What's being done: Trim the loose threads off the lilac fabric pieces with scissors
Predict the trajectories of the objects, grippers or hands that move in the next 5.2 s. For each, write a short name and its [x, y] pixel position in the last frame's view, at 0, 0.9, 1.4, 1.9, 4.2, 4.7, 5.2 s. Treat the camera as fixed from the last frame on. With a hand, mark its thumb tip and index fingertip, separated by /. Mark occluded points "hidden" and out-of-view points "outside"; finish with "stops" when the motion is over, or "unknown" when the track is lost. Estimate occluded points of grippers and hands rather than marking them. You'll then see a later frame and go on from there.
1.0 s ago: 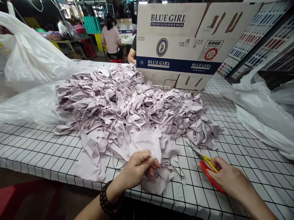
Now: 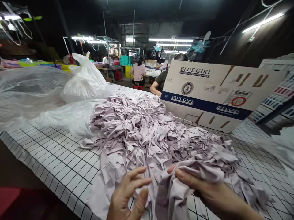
lilac fabric piece: [181, 186] [139, 177] [135, 184] [121, 188] [136, 182] hidden hidden
left hand: [141, 189]/[146, 178] [127, 162]/[147, 170] [113, 175]/[139, 168] [98, 179]/[133, 146] [123, 187]/[132, 182] unknown
right hand: [169, 176]/[163, 179] [147, 182]/[144, 173] [148, 168]/[147, 169] [122, 208]/[108, 188] [139, 189]/[143, 191] unknown

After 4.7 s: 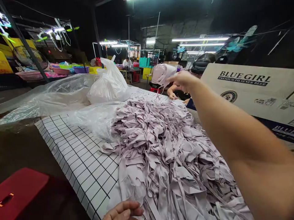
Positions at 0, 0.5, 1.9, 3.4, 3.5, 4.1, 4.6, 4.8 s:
lilac fabric piece: hidden [185, 143] outside outside outside outside outside outside

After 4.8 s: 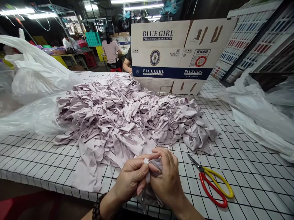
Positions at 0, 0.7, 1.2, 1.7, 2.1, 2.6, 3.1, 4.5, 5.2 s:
scissors with red and yellow handles: [206, 177] [206, 177] [207, 181] [197, 189] [176, 180] [174, 180] [173, 180] [198, 170] [207, 176]
lilac fabric piece: [148, 178] [154, 172] [158, 175] [158, 174] [155, 179] [155, 178] [153, 179] [155, 173] [144, 180]
left hand: [149, 163]/[156, 173] [143, 159]/[149, 173] [154, 162]/[161, 169] [160, 165]/[166, 173] [159, 166]/[157, 183] [158, 167]/[159, 180] [159, 167]/[162, 181] [155, 167]/[156, 180] [131, 188]/[132, 213]
right hand: [152, 163]/[153, 153] [185, 169]/[181, 165] [216, 193]/[217, 189] [189, 196]/[195, 183] [171, 189]/[181, 178] [170, 188]/[179, 177] [169, 186]/[179, 180] [191, 169]/[207, 174] [140, 144]/[144, 148]

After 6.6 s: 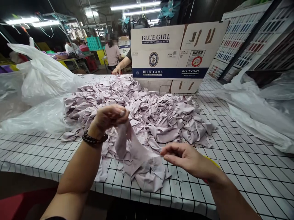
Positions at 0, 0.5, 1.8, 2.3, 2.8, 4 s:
scissors with red and yellow handles: [211, 164] [211, 164] [211, 164] [200, 160] [213, 186] [169, 170]
lilac fabric piece: [140, 159] [141, 157] [130, 161] [142, 158] [145, 155] [140, 157]
left hand: [125, 111]/[113, 118] [159, 163]/[172, 174] [133, 158]/[141, 169] [142, 154]/[149, 162] [152, 156]/[160, 163] [153, 161]/[159, 173]
right hand: [165, 157]/[162, 156] [164, 161]/[162, 164] [136, 162]/[130, 159] [203, 167]/[207, 166] [209, 190]/[208, 183] [166, 176]/[171, 167]

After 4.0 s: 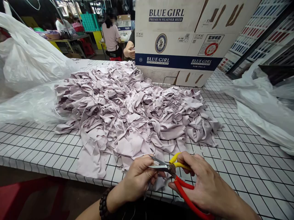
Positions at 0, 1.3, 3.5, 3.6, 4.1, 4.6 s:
scissors with red and yellow handles: [177, 176] [177, 178] hidden hidden [207, 171] [207, 171]
lilac fabric piece: hidden hidden [128, 125] [130, 143] [144, 163] [147, 161]
left hand: [159, 166]/[165, 178] [159, 167]/[163, 184] [103, 150]/[112, 156] [113, 150]/[121, 157] [139, 151]/[139, 153] [150, 162]/[152, 163]
right hand: [172, 180]/[177, 171] [175, 176]/[187, 179] [129, 100]/[131, 99] [138, 126]/[143, 125] [150, 141]/[145, 138] [170, 125]/[167, 123]

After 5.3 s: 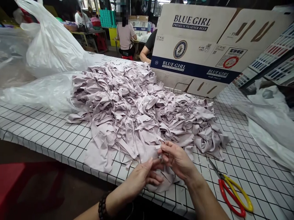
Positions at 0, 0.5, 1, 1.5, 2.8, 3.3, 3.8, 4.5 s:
scissors with red and yellow handles: [226, 183] [226, 183] [226, 183] [226, 183] [224, 188] [201, 193] [182, 184] [182, 185]
lilac fabric piece: [154, 159] [155, 160] [147, 171] [150, 155] [170, 158] [165, 157] [159, 157] [158, 157]
left hand: [154, 157]/[163, 161] [148, 160]/[155, 157] [136, 169]/[141, 175] [147, 168]/[154, 182] [177, 170]/[175, 178] [175, 168]/[175, 178] [168, 169]/[166, 183] [170, 170]/[170, 183]
right hand: [160, 144]/[162, 148] [151, 168]/[151, 174] [136, 161]/[130, 163] [156, 156]/[148, 151] [231, 199]/[235, 197] [191, 196]/[199, 190] [176, 187]/[186, 183] [178, 186]/[189, 188]

